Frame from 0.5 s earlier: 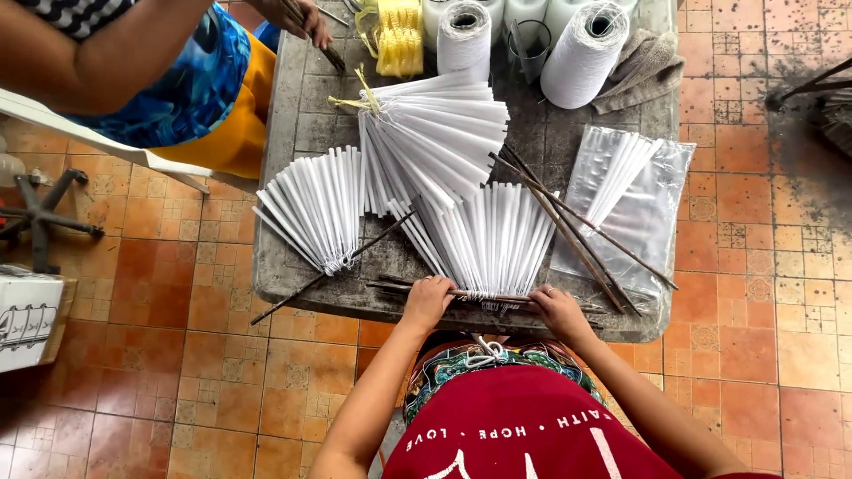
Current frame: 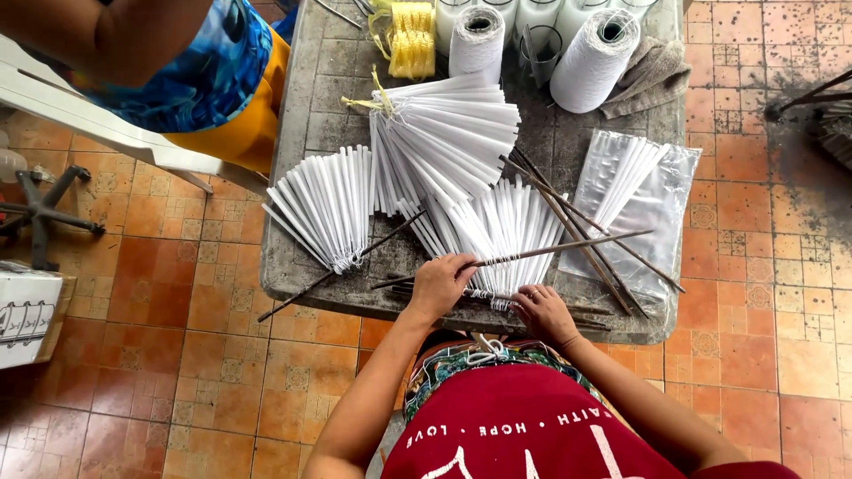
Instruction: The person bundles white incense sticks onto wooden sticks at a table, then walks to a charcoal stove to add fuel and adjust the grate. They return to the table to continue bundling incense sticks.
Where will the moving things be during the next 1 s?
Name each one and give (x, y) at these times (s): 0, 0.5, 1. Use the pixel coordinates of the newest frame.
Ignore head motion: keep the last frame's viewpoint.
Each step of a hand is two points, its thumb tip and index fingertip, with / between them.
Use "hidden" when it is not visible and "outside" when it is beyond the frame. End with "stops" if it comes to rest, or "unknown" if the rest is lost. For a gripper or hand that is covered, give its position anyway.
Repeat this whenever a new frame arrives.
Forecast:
wooden rod with white sticks tied on: (498, 250) (395, 245) (366, 289)
wooden rod with white sticks tied on: (506, 290) (498, 267) (518, 171)
left hand: (476, 269)/(474, 263) (358, 260)/(364, 244) (351, 297)/(328, 297)
right hand: (513, 307)/(512, 299) (519, 290)/(521, 279) (581, 166)/(586, 154)

